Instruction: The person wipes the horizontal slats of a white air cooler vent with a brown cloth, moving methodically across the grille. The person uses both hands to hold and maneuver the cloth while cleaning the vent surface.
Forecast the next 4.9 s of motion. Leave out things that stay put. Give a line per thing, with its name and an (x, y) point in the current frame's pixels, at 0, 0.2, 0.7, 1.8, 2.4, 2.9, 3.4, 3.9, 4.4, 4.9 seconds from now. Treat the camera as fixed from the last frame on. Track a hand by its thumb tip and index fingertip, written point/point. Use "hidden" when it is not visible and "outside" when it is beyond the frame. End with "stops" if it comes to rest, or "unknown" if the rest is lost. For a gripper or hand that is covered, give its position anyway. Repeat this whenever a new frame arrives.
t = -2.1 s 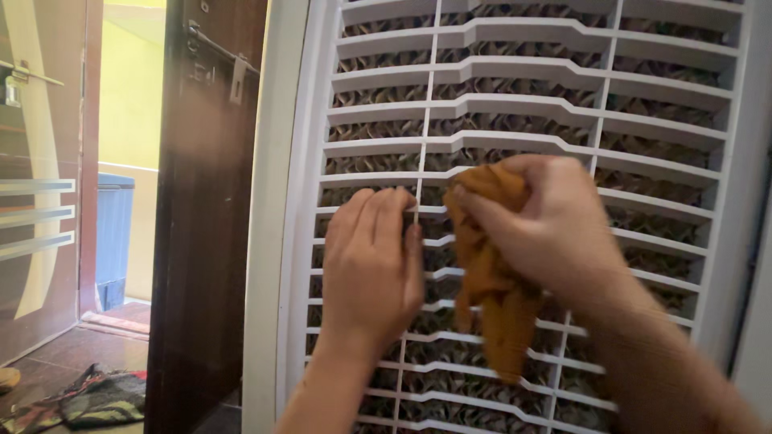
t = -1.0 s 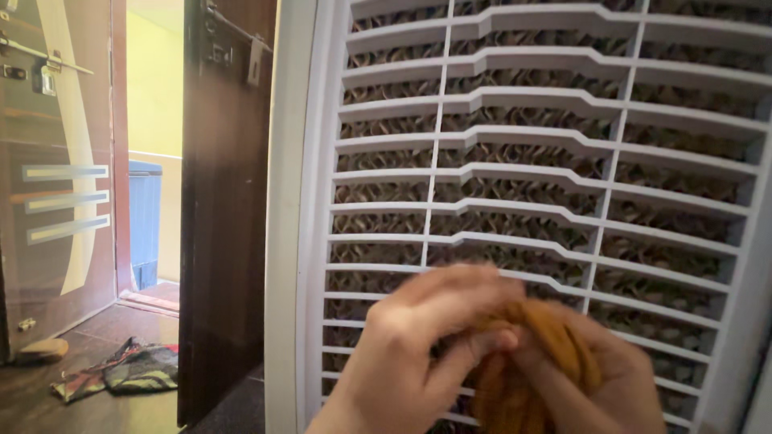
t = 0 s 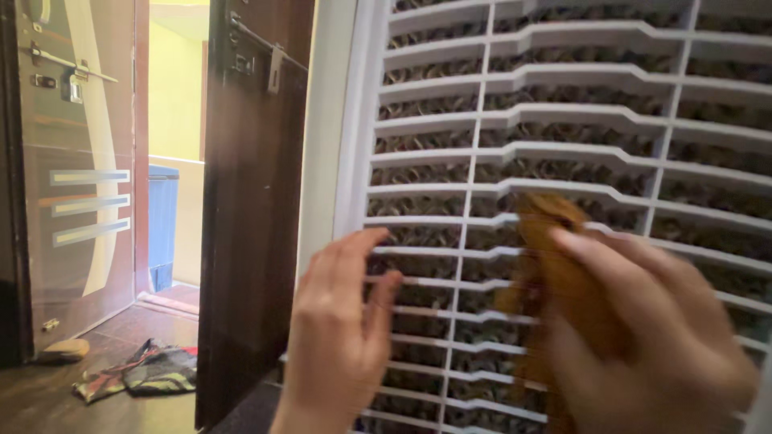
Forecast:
brown cloth: (564, 289) (427, 178) (418, 276) (439, 241) (392, 302) (461, 247) (456, 255) (460, 256) (454, 255) (451, 254)
left hand: (392, 266)/(380, 231) (401, 276)/(368, 212) (384, 269)/(345, 207) (382, 272)/(356, 205) (376, 284)/(350, 211) (347, 251)/(349, 221) (384, 184)/(376, 191) (382, 183)/(375, 184) (360, 195)/(372, 205) (356, 191)/(359, 185)
right hand: (563, 295)/(579, 239) (448, 206)/(425, 176) (385, 185)/(377, 176) (440, 201)/(435, 175) (376, 194)/(373, 177) (457, 198)/(472, 166) (446, 211)/(440, 162) (451, 221)/(451, 161) (447, 222)/(449, 163) (448, 216)/(452, 157)

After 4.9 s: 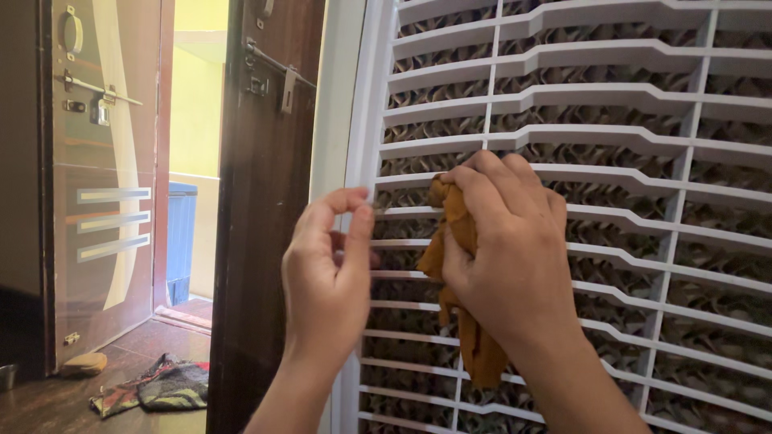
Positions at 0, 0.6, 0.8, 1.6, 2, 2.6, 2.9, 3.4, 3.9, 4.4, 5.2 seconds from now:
brown cloth: (458, 268) (461, 265) (463, 271) (461, 269) (463, 268) (463, 267) (463, 270) (464, 270) (476, 295) (483, 333) (466, 284)
small gray dust clump: (380, 205) (372, 211) (384, 199) hidden hidden hidden (392, 195) (382, 206) (437, 169) (467, 170) hidden
left hand: (365, 208)/(369, 202) (361, 206)/(367, 204) (387, 212)/(382, 185) (393, 205)/(397, 203) (390, 194)/(393, 193) (382, 172)/(400, 188) (385, 192)/(399, 200) (368, 201)/(390, 171) (363, 121)/(430, 130) (369, 113)/(457, 110) (383, 184)/(366, 147)
right hand: (454, 231)/(458, 175) (459, 233)/(462, 177) (460, 235)/(464, 175) (462, 234)/(463, 179) (461, 235)/(464, 177) (462, 234)/(463, 179) (463, 233)/(468, 174) (464, 233)/(465, 175) (458, 230)/(467, 176) (454, 230)/(469, 177) (465, 245)/(463, 185)

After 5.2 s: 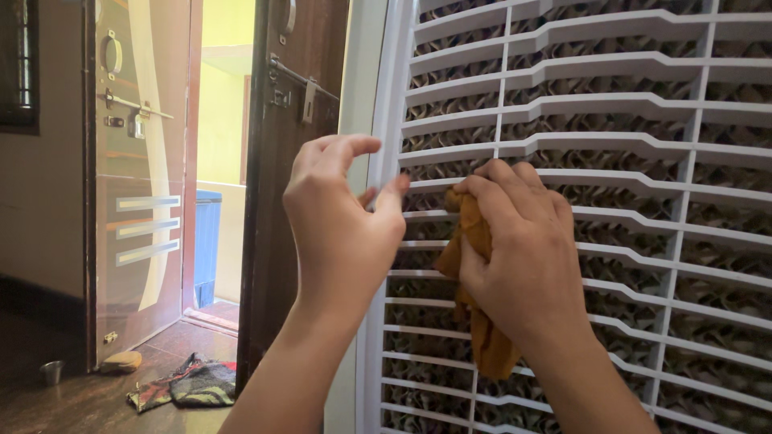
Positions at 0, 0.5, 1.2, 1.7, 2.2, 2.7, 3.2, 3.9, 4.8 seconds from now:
brown cloth: (474, 277) (472, 278) (473, 274) (467, 270) (465, 276) (491, 289) (493, 288) (493, 284) (503, 294)
left hand: (394, 185)/(379, 150) (423, 190)/(413, 181) (408, 171)/(394, 166) (399, 186)/(392, 192) (365, 190)/(380, 199) (445, 171)/(466, 180) (434, 175)/(460, 173) (423, 187)/(414, 201) (426, 174)/(413, 181)
right hand: (473, 241)/(470, 184) (471, 238)/(468, 184) (470, 236)/(466, 187) (453, 195)/(431, 174) (443, 196)/(432, 180) (505, 261)/(488, 227) (520, 276)/(492, 220) (507, 251)/(491, 213) (494, 242)/(488, 210)

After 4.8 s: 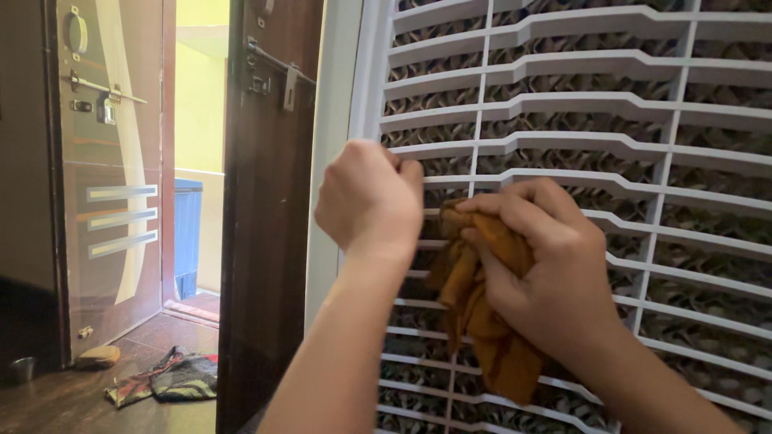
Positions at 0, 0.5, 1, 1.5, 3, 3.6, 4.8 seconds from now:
brown cloth: (482, 289) (493, 268) (439, 211) (442, 294) (435, 279) (473, 296) (437, 322)
left hand: (408, 167)/(394, 174) (332, 184)/(332, 199) (411, 246)/(368, 188) (378, 248)/(357, 199) (363, 261)/(351, 206) (349, 247)/(356, 242) (386, 272)/(356, 214)
right hand: (475, 237)/(468, 205) (494, 207)/(489, 160) (363, 165)/(367, 159) (436, 177)/(441, 175) (426, 215)/(444, 183) (473, 240)/(487, 218) (423, 193)/(422, 194)

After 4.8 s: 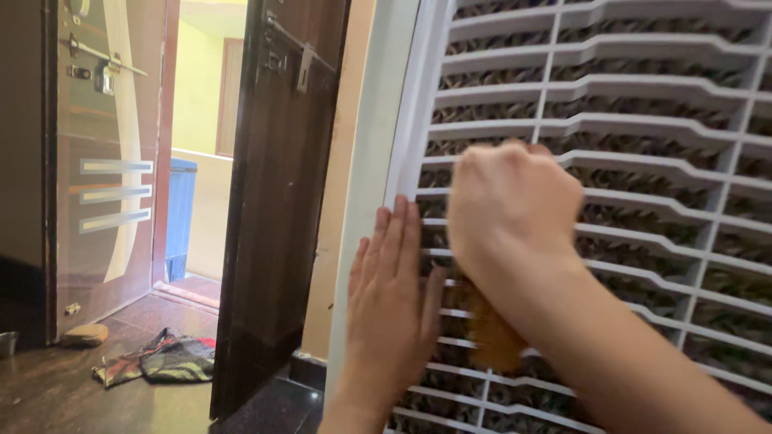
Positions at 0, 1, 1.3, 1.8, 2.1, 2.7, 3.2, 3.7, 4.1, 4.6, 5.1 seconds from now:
brown cloth: (490, 328) (427, 320) (517, 252) (551, 264) (551, 267) (553, 266) (551, 273) (552, 269) (552, 274) (551, 270) (555, 281)
left hand: (437, 272)/(408, 208) (424, 279)/(403, 212) (428, 277)/(408, 219) (453, 194)/(437, 195) (458, 189)/(439, 184) (456, 187)/(447, 183) (443, 173)/(433, 166) (462, 189)/(439, 201) (448, 174)/(456, 179) (438, 197)/(443, 211) (438, 184)/(428, 170)
right hand: (479, 190)/(478, 191) (423, 194)/(428, 189) (513, 199)/(503, 162) (546, 207)/(551, 149) (549, 213)/(558, 153) (566, 217)/(578, 164) (566, 211)/(580, 162) (565, 221)/(580, 155) (567, 220)/(582, 150) (560, 219)/(579, 158) (559, 219)/(579, 169)

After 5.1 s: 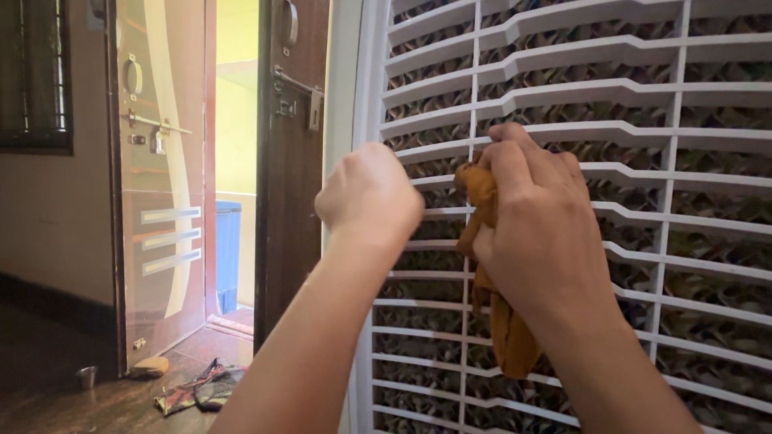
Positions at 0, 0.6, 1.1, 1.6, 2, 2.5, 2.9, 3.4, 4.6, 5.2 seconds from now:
brown cloth: (486, 265) (485, 260) (485, 259) (486, 259) (485, 260) (485, 264) (485, 262) (482, 263) (479, 270) (461, 281)
left hand: (393, 190)/(385, 179) (392, 207)/(397, 202) (374, 199)/(392, 191) (353, 197)/(373, 166) (313, 203)/(316, 188) (406, 170)/(398, 172) (405, 179)/(395, 172) (400, 170)/(391, 185) (421, 167)/(400, 165) (338, 185)/(360, 193)
right hand: (487, 209)/(491, 163) (493, 214)/(489, 161) (490, 209)/(491, 161) (492, 213)/(493, 165) (493, 214)/(491, 164) (492, 221)/(489, 170) (491, 221)/(488, 170) (493, 215)/(481, 165) (462, 168)/(454, 153) (442, 160)/(449, 164)

